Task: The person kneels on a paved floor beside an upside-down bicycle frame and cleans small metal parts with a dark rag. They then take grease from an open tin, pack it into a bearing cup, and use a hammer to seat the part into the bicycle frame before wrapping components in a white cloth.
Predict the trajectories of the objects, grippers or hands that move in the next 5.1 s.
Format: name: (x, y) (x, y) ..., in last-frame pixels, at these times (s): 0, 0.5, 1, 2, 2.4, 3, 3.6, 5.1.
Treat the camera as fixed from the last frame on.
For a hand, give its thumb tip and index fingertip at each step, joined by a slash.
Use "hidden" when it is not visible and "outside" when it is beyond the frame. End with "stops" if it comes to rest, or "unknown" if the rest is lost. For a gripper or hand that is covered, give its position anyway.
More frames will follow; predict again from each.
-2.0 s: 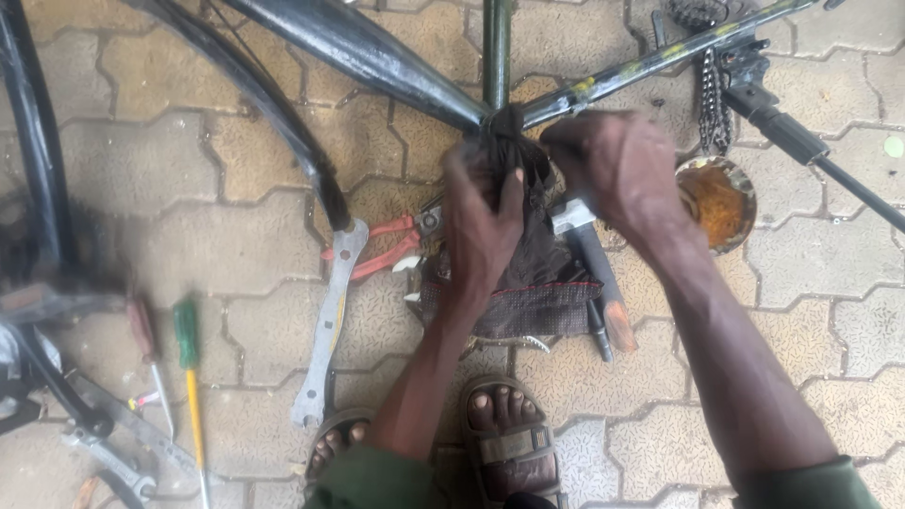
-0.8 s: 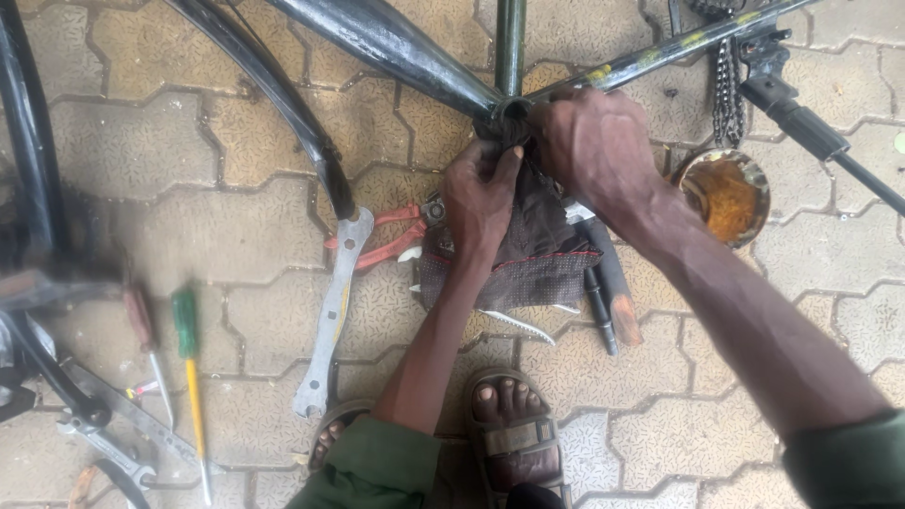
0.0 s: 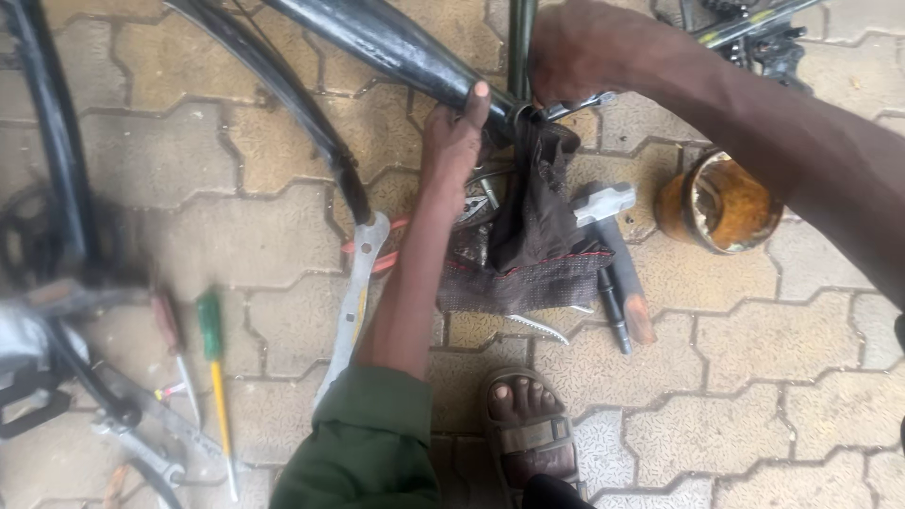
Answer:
dark cloth rag: (532, 233) (526, 256) (530, 233) (530, 235) (513, 266) (529, 236) (529, 231) (561, 252)
left hand: (493, 76)/(469, 96) (483, 87)/(476, 103) (487, 82)/(473, 99) (487, 93)/(461, 110) (485, 99)/(469, 119) (486, 93)/(460, 108) (488, 97)/(477, 110) (538, 191)/(550, 224)
right hand: (545, 81)/(551, 93) (536, 142)/(542, 146) (536, 102)/(533, 112) (549, 110)/(551, 124) (514, 165)/(529, 165) (550, 103)/(549, 113) (575, 153)/(608, 160) (583, 294)/(606, 232)

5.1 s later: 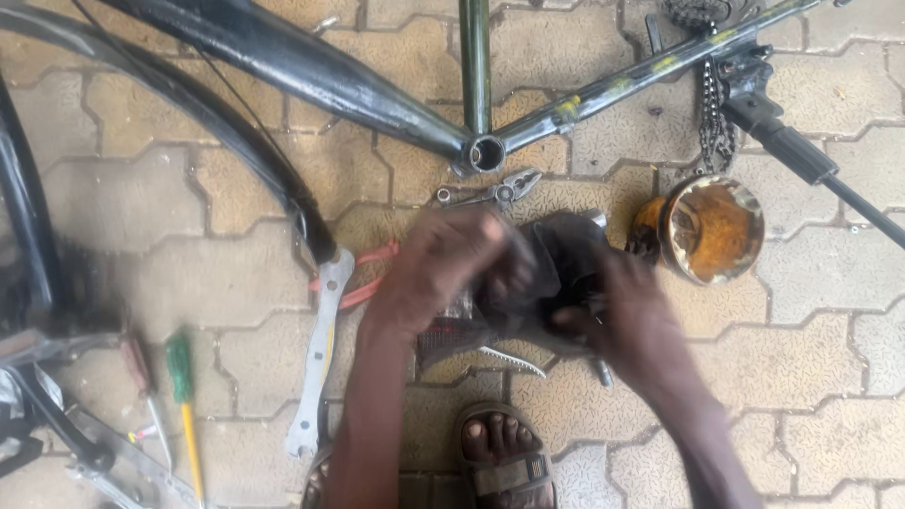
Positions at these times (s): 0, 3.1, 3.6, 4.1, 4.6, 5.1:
dark cloth rag: (530, 283) (579, 406) (623, 425) stops
right hand: (564, 321)/(586, 256) (620, 295)/(647, 277) (538, 281)/(556, 268) (463, 305)/(420, 269) (471, 298)/(431, 275) (487, 299)/(477, 278)

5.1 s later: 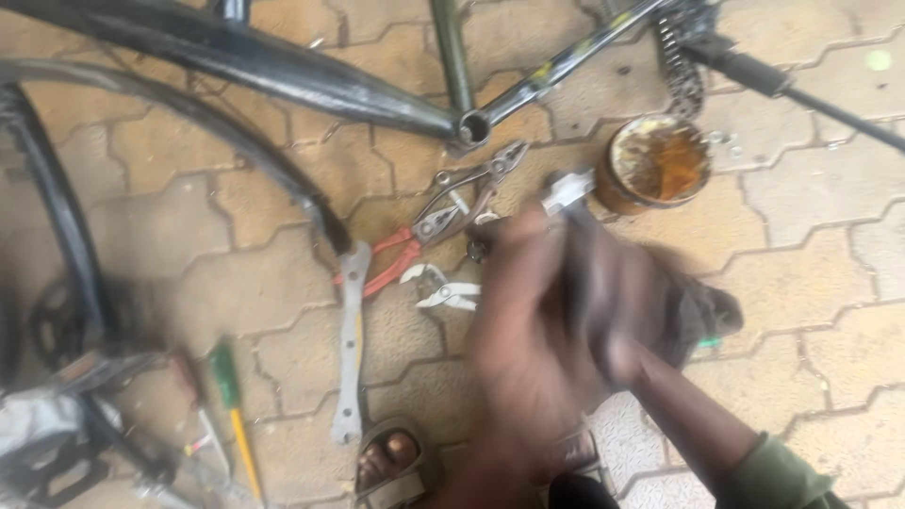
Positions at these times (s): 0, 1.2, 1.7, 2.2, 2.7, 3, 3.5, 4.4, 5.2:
open orange grease tin: (655, 165) (603, 196) (504, 292) (468, 240) (469, 250) (472, 251) (467, 249) (451, 246) (447, 252)
small metal bearing cup: hidden (457, 205) (483, 202) (414, 183) (423, 186) (428, 185) (422, 188) (405, 189) (400, 196)
left hand: (570, 300)/(623, 320) (443, 203)/(467, 195) (459, 198)/(493, 203) (387, 183)/(433, 187) (393, 184)/(429, 185) (398, 180)/(433, 182) (392, 184)/(424, 184) (377, 187)/(416, 194) (373, 191)/(411, 192)
right hand: (500, 274)/(487, 256) (589, 267)/(646, 137) (556, 337)/(490, 226) (555, 311)/(529, 272) (516, 338)/(533, 342) (484, 331)/(489, 332) (471, 335)/(479, 331) (459, 335)/(460, 326) (448, 339)/(453, 319)

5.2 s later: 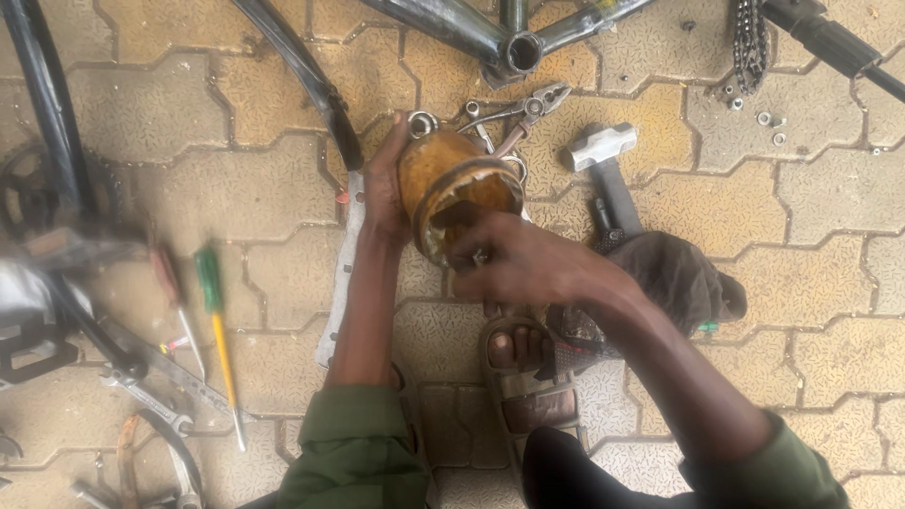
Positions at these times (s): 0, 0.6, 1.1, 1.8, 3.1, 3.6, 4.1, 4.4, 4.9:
open orange grease tin: (460, 197) (462, 200) (453, 160) (695, 129) (716, 137) stops
small metal bearing cup: (420, 126) (425, 125) (393, 120) (465, 122) (530, 125) (525, 124) (522, 123) (534, 134) (517, 123)
left hand: (393, 115)/(433, 124) (397, 117)/(434, 128) (374, 125)/(411, 113) (454, 127)/(469, 103) (502, 117)/(540, 101) (501, 119)/(528, 99) (507, 141)/(494, 71) (512, 146)/(529, 102) (500, 130)/(509, 96)
right hand: (450, 284)/(456, 266) (444, 279)/(445, 260) (513, 274)/(579, 128) (656, 170)/(734, 73) (577, 212)/(580, 219) (533, 222)/(566, 220) (534, 186)/(583, 114) (538, 163)/(568, 77) (519, 244)/(541, 242)

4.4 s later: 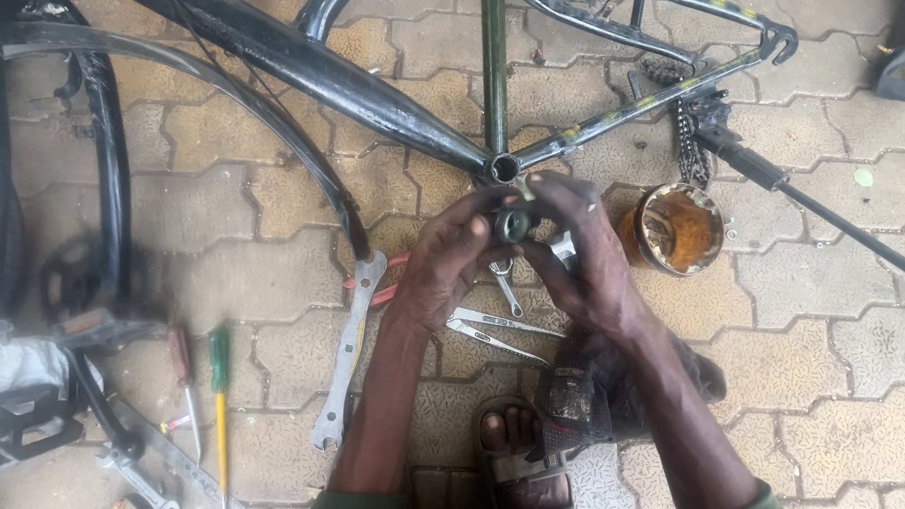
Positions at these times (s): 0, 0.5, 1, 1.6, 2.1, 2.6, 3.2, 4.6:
small metal bearing cup: (513, 225) (499, 216) (499, 216) (512, 237) (524, 248) stops
left hand: (494, 234)/(509, 199) (484, 221)/(491, 195) (489, 230)/(483, 203) (499, 247)/(492, 201) (459, 233)/(457, 225) (420, 230)/(423, 224) (414, 237)/(416, 225) (411, 224)/(410, 220)
right hand: (518, 248)/(535, 183) (505, 319)/(525, 318) (498, 311)/(515, 314) (514, 262)/(540, 197) (525, 267)/(521, 224) (524, 235)/(540, 248) (526, 198)/(528, 193) (606, 250)/(718, 156)

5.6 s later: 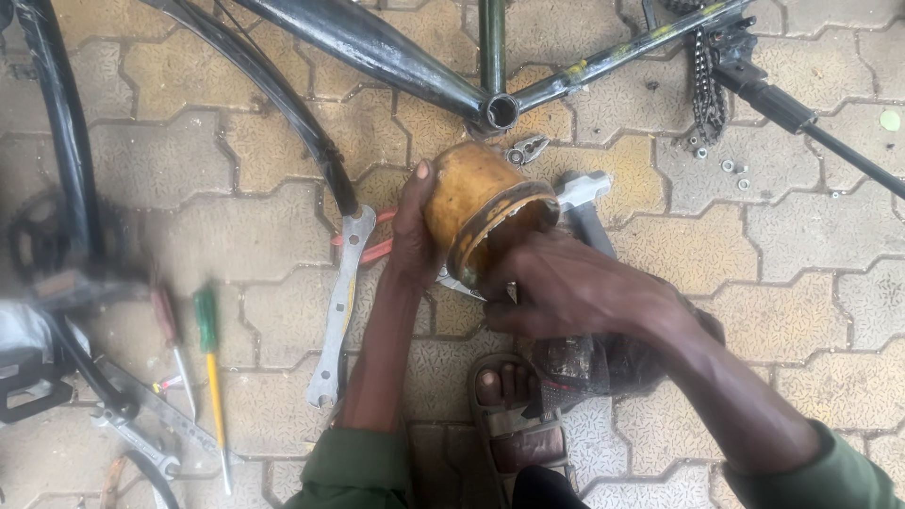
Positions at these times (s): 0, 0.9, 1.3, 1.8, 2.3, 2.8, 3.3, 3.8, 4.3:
open orange grease tin: (488, 212) (450, 190) (564, 219) (673, 130) (665, 87) stops
left hand: (419, 164)/(470, 155) (375, 156)/(428, 150) (490, 177)/(500, 178) (385, 14)/(368, 18) (394, 32)/(380, 43) stops
right hand: (497, 323)/(492, 304) (552, 262)/(544, 191) (555, 292)/(618, 158) (624, 193)/(644, 136) (543, 185)/(562, 190) (531, 152)/(532, 140) (527, 154)/(521, 144) (461, 153)/(458, 161) (566, 57)/(519, 63)

